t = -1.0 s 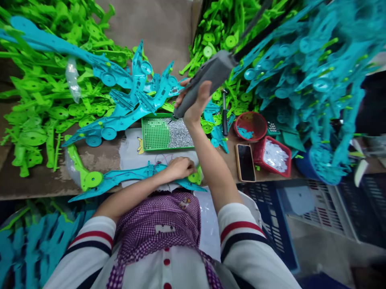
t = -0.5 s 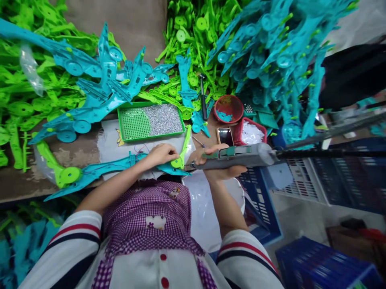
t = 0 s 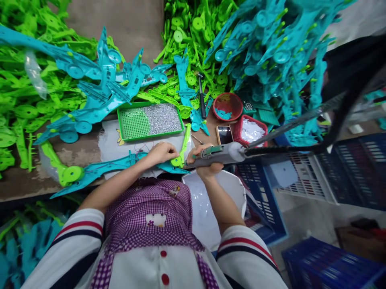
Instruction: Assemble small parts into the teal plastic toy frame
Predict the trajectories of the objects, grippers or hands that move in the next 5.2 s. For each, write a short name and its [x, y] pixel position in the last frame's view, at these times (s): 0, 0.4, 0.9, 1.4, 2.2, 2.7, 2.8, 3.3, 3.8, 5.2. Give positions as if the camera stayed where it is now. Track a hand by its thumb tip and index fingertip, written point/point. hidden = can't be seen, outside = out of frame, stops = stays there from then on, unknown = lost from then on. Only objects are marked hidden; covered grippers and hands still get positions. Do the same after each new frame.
grey electric screwdriver: [216, 155] [215, 156] [224, 114] [198, 89] [124, 30] stops
left hand: [177, 154]/[174, 157] [178, 153]/[174, 157] [165, 162]/[166, 161] [167, 161]/[168, 163] [156, 143]/[160, 140] [158, 153]/[162, 156] [155, 154]/[163, 159] [155, 156]/[159, 162] [156, 154]/[161, 160] [130, 165]/[130, 164]
right hand: [218, 167]/[196, 153] [217, 166]/[196, 150] [207, 127]/[204, 122] [186, 128]/[188, 117] [167, 159]/[165, 156] [166, 159]/[164, 157] [165, 160]/[163, 160] [164, 161]/[163, 162] [165, 160]/[163, 161] [135, 182]/[135, 175]

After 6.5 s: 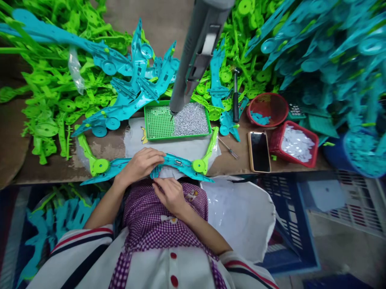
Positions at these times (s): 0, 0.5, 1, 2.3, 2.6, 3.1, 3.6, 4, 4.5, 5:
left hand: [158, 161]/[163, 162] [153, 164]/[157, 165] [157, 163]/[164, 162] [149, 169]/[157, 168] [153, 176]/[152, 173] [150, 162]/[151, 162] [153, 169]/[155, 169] [158, 165]/[159, 166] [161, 154]/[157, 156] [160, 152]/[156, 154]
right hand: [154, 184]/[152, 180] [155, 186]/[153, 183] [151, 188]/[149, 186] [160, 183]/[156, 180] [162, 180]/[158, 176] [166, 158]/[161, 154] [152, 147]/[148, 150] [149, 150]/[143, 157] [156, 169]/[153, 166] [145, 161]/[148, 164]

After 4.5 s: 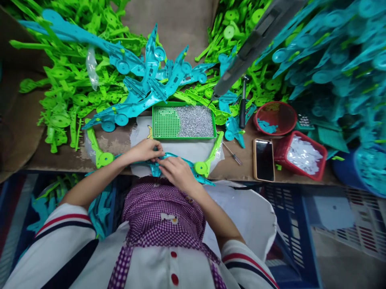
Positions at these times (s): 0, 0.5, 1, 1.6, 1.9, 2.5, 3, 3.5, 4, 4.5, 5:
left hand: [165, 153]/[161, 155] [164, 151]/[160, 153] [164, 151]/[160, 152] [162, 151]/[158, 151] [163, 162]/[161, 164] [161, 158]/[160, 161] [160, 159]/[158, 159] [162, 159]/[162, 160] [160, 157]/[161, 155] [157, 163]/[161, 160] [154, 163]/[157, 163]
right hand: [159, 167]/[156, 164] [149, 159]/[151, 161] [151, 158]/[153, 159] [163, 158]/[163, 161] [169, 155]/[169, 159] [168, 156]/[165, 155] [166, 154]/[165, 154] [165, 154]/[164, 156] [161, 155]/[164, 156] stops

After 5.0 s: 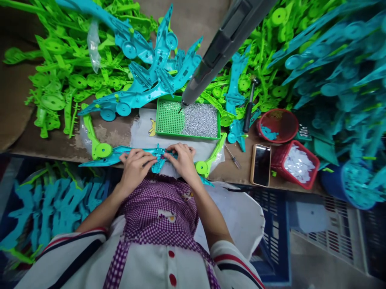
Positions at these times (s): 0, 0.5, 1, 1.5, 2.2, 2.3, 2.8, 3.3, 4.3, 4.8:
left hand: [155, 159]/[157, 159] [163, 155]/[163, 162] [164, 157]/[161, 163] [162, 166]/[165, 158] [164, 166]/[168, 159] [163, 166]/[166, 160] [162, 167]/[165, 160] [163, 171]/[167, 158] [166, 169]/[165, 158] [164, 167]/[165, 158]
right hand: [163, 152]/[164, 151] [165, 151]/[165, 152] [164, 151]/[165, 151] [166, 153]/[165, 152] [197, 136]/[192, 133] [173, 149]/[172, 146] [165, 154]/[165, 153] [167, 152]/[167, 152] [178, 161]/[177, 161] [179, 175]/[176, 164]

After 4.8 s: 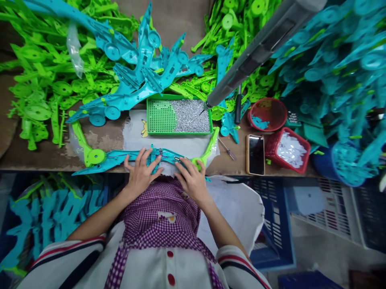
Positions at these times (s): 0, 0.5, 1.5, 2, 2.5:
right hand: [176, 173]/[172, 163] [166, 167]/[162, 156] [175, 163]/[169, 155] [176, 174]/[172, 161] [223, 150]/[224, 138]

